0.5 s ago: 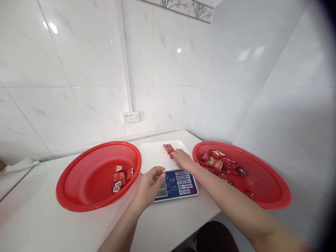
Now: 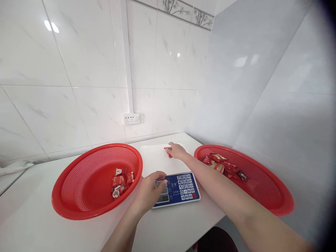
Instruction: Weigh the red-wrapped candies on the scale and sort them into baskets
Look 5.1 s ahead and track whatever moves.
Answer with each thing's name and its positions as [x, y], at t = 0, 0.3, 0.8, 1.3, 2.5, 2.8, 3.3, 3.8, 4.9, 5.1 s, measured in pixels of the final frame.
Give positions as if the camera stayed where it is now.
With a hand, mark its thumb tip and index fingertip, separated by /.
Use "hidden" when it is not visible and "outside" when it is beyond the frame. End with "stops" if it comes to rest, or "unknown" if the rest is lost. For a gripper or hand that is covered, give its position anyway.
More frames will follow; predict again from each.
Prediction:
red packet with black character: [168, 151] [168, 149] [167, 178] [171, 186] [176, 183] [144, 175] hidden hidden hidden hidden
left hand: [167, 180]/[170, 178] [166, 178]/[166, 171] [165, 170]/[164, 177] [172, 178]/[170, 182] [179, 185]/[174, 176] [150, 180]/[141, 171] [127, 171]/[120, 163] [186, 184]/[182, 176] [179, 183]/[175, 176] [178, 183]/[174, 175]
right hand: [166, 148]/[168, 143] [169, 154]/[169, 145] [169, 177]/[167, 179] [175, 179]/[173, 183] [180, 187]/[183, 204] [184, 196]/[183, 206] [225, 172]/[217, 158] [235, 200]/[222, 180] [233, 183]/[234, 182] [234, 172]/[240, 178]

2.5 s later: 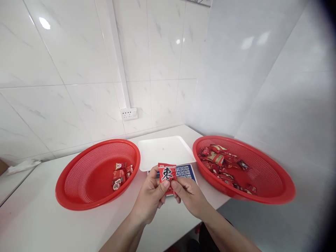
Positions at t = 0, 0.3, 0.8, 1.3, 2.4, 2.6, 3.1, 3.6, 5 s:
red packet with black character: [167, 176] [137, 170] hidden hidden hidden hidden [107, 185] stops
red packet with round logo: hidden hidden hidden hidden hidden [243, 170] [175, 150] [154, 149] [154, 149]
red and white candy packets: hidden hidden hidden hidden hidden hidden [175, 142] [182, 145] hidden
left hand: [170, 178]/[167, 169] [142, 174]/[135, 165] [122, 166]/[116, 159] [180, 177]/[177, 168] [173, 176]/[171, 169] [172, 175]/[169, 168] [161, 174]/[160, 163] [157, 173]/[154, 163] [157, 174]/[156, 164]
right hand: [171, 180]/[175, 196] [175, 188]/[176, 198] [221, 163]/[214, 150] [233, 190]/[221, 171] [232, 173]/[233, 173] [233, 163]/[239, 168] [174, 140]/[174, 142] [178, 139]/[180, 142] unknown

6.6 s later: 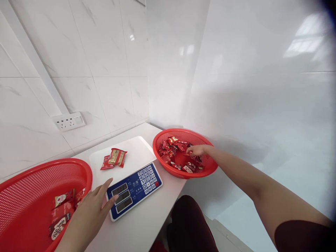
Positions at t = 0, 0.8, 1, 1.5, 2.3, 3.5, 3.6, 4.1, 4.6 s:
red packet with white dots: hidden hidden [187, 152] [130, 166] stops
small red and gold candy: hidden [188, 150] [186, 143] [137, 145] [135, 156] stops
left hand: [113, 194]/[113, 181] [112, 195]/[113, 181] [110, 193]/[110, 178] [108, 194]/[106, 179] [108, 196]/[107, 180] [111, 198]/[112, 181] stops
right hand: [191, 158]/[187, 154] [188, 157]/[186, 155] [182, 150]/[182, 149] [131, 151]/[134, 152] [151, 143]/[151, 142] [192, 170]/[184, 163] [192, 171]/[186, 165] [193, 170]/[198, 168] [188, 162]/[185, 162]

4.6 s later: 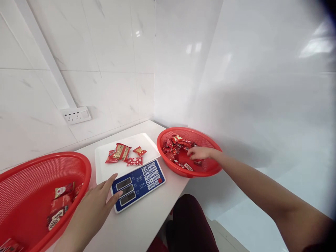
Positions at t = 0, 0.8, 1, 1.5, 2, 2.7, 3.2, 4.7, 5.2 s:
red packet with round logo: [111, 157] [111, 157] [111, 157] [111, 158] [110, 157] [109, 156] [110, 161] [120, 167] [120, 167]
small red candy: [190, 153] [121, 156] stops
right hand: [193, 160]/[189, 160] [132, 145]/[133, 145] [131, 145]/[131, 144] [111, 169]/[109, 156] [114, 174]/[113, 166] [110, 178]/[111, 171] [113, 183]/[116, 175] [143, 154]/[138, 150] [137, 148]/[132, 142]

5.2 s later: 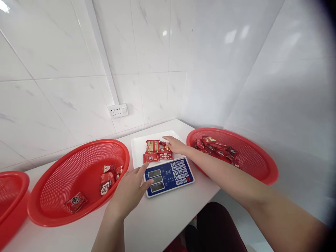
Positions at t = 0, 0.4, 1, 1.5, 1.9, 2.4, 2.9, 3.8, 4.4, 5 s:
left hand: [152, 178]/[149, 163] [152, 177]/[148, 163] [150, 177]/[148, 164] [151, 179]/[148, 169] [151, 186]/[153, 180] [147, 187]/[153, 184] [147, 185]/[153, 180] [157, 168]/[153, 156] [160, 156]/[158, 145] [158, 152]/[154, 144]
right hand: [167, 143]/[162, 137] [165, 144]/[159, 140] [197, 151]/[189, 146] [205, 168]/[200, 158] [204, 167]/[199, 158] [204, 168]/[200, 158] [207, 166]/[203, 156] [191, 166]/[188, 153] [167, 156]/[164, 146] [163, 152]/[159, 144]

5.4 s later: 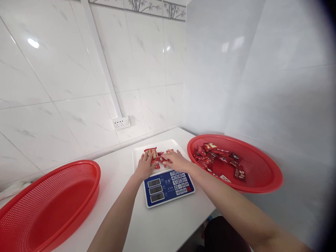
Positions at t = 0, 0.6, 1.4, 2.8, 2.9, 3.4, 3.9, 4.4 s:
left hand: [157, 161]/[153, 153] [148, 178]/[145, 165] [108, 197]/[100, 187] [168, 166]/[164, 157] [168, 166]/[164, 157] [168, 157]/[163, 154] [158, 159]/[154, 151] [152, 161]/[150, 154]
right hand: [163, 163]/[159, 158] [183, 164]/[179, 155] [210, 178]/[205, 168] stops

